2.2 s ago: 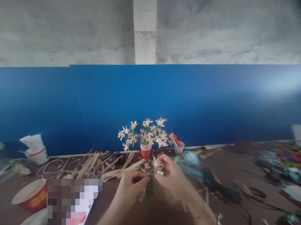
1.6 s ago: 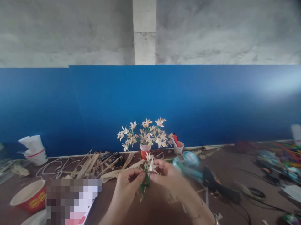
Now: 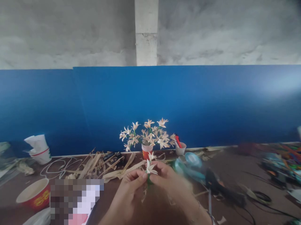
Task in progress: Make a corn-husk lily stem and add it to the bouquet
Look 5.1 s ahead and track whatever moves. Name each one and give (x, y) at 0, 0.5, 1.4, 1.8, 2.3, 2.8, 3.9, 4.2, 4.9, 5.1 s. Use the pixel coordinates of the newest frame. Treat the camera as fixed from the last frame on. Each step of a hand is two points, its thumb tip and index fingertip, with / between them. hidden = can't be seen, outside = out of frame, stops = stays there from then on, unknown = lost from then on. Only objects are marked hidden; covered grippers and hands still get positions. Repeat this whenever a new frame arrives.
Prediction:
green tape-wrapped stem with bud: (148, 177) (149, 176) (149, 175) (149, 175) (140, 167) (138, 167) (134, 166) (136, 167) (147, 174) (146, 173)
corn-husk lily blossom: (151, 167) (153, 166) (153, 163) (153, 163) (159, 160) (161, 164) hidden hidden hidden hidden
corn-husk lily blossom: hidden hidden hidden hidden hidden hidden hidden (149, 170) (154, 164) (152, 163)
left hand: (148, 173)/(145, 181) (149, 174)/(147, 182) (149, 173)/(147, 182) (149, 174)/(147, 181) (141, 166)/(139, 170) (139, 166)/(135, 169) (135, 164)/(132, 167) (138, 166)/(135, 168) (146, 175)/(147, 175) (146, 174)/(145, 176)
right hand: (149, 177)/(148, 172) (151, 174)/(151, 179) (152, 171)/(151, 180) (153, 171)/(151, 180) (157, 163)/(154, 164) (163, 164)/(164, 172) (151, 176)/(148, 176) (153, 174)/(150, 176) (154, 172)/(154, 177) (155, 170)/(151, 172)

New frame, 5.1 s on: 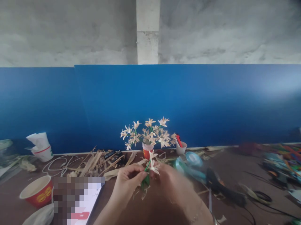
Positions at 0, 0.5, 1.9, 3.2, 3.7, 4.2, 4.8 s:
green tape-wrapped stem with bud: (147, 172) (150, 173) (146, 170) (152, 175) (150, 174) stops
left hand: (147, 172)/(146, 174) (150, 174)/(151, 175) (144, 171)/(142, 180) (152, 177)/(148, 182) (146, 177)/(149, 179) (150, 175)/(146, 181) (150, 179)/(147, 184)
right hand: (156, 169)/(152, 170) (155, 169)/(157, 174) (149, 175)/(149, 177) (152, 178)/(149, 172) (149, 172)/(151, 180) (149, 177)/(146, 174) (149, 174)/(149, 178)

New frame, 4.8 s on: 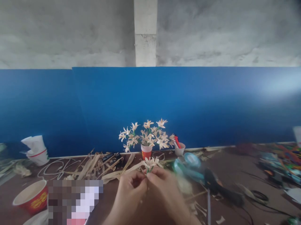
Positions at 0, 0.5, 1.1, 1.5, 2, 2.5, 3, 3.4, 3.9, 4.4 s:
green tape-wrapped stem with bud: (147, 175) (147, 173) (150, 176) (145, 172) (148, 173) (149, 177) (151, 176) (150, 176) (151, 180) (153, 176)
corn-husk lily blossom: (151, 163) (153, 162) (154, 165) (150, 158) (154, 162) (157, 168) (159, 166) (159, 168) (158, 170) (160, 166)
left hand: (148, 181)/(146, 186) (149, 182)/(147, 187) (151, 180)/(145, 185) (146, 173)/(142, 181) (147, 175)/(142, 183) (153, 182)/(147, 188) (153, 181)/(148, 187) (153, 179)/(150, 185) (153, 181)/(149, 182) (154, 183)/(152, 181)
right hand: (147, 176)/(147, 180) (146, 175)/(153, 180) (148, 177)/(148, 175) (148, 175)/(149, 177) (148, 176)/(146, 174) (147, 177)/(149, 183) (148, 174)/(150, 182) (150, 175)/(150, 176) (148, 178)/(148, 179) (149, 174)/(152, 180)

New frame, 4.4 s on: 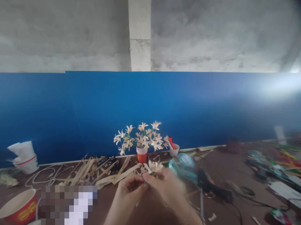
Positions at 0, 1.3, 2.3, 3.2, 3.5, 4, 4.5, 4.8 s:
green tape-wrapped stem with bud: (147, 178) (146, 175) (145, 178) (141, 177) (140, 174) (146, 180) (145, 176) (143, 180)
corn-husk lily blossom: (154, 167) (152, 165) (151, 166) (146, 161) (144, 159) (150, 165) (152, 166) (152, 168)
left hand: (148, 184)/(146, 183) (147, 184)/(147, 186) (147, 183)/(144, 190) (145, 179)/(140, 186) (142, 177)/(137, 183) (148, 184)/(142, 190) (142, 184)/(143, 186) (144, 185)/(140, 190)
right hand: (143, 176)/(146, 181) (143, 174)/(147, 183) (142, 178)/(143, 180) (143, 176)/(142, 179) (143, 181)/(147, 184) (146, 177)/(145, 179) (142, 173)/(143, 178) (143, 184)/(141, 179)

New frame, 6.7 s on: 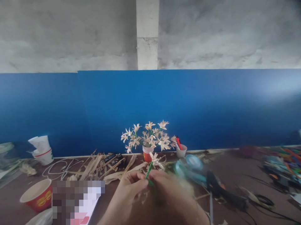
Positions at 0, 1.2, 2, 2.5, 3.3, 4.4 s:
green tape-wrapped stem with bud: (148, 174) (154, 177) (151, 178) (152, 175) (153, 174) (153, 172)
corn-husk lily blossom: (156, 160) (159, 165) (160, 166) (156, 162) (156, 160) (158, 159)
left hand: (150, 179)/(144, 183) (156, 188)/(150, 189) (152, 186)/(147, 189) (150, 185)/(147, 189) (152, 185)/(149, 190) (153, 183)/(151, 189)

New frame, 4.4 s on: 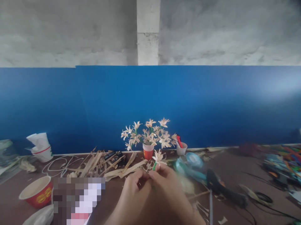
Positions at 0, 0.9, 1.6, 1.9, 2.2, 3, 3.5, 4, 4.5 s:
green tape-wrapped stem with bud: (153, 170) (155, 171) (148, 170) (156, 173) (156, 170) (143, 168) (149, 170) stops
corn-husk lily blossom: (159, 157) (158, 155) (155, 155) (162, 162) (162, 159) (147, 148) (148, 152) (149, 153) (150, 150)
corn-husk lily blossom: hidden hidden hidden hidden hidden (149, 166) (157, 164) (159, 165) (158, 166)
left hand: (153, 180)/(152, 187) (153, 176)/(151, 186) (151, 173)/(146, 180) (156, 182)/(150, 185) (151, 180)/(151, 185) (146, 170)/(142, 176) (150, 173)/(148, 177) (152, 174)/(149, 177) (153, 175)/(149, 181)
right hand: (149, 173)/(153, 176) (150, 175)/(155, 179) (149, 184)/(154, 184) (151, 176)/(154, 180) (150, 172)/(156, 180) (149, 173)/(148, 176) (152, 169)/(151, 168) (153, 168)/(153, 169) (153, 171)/(152, 170)

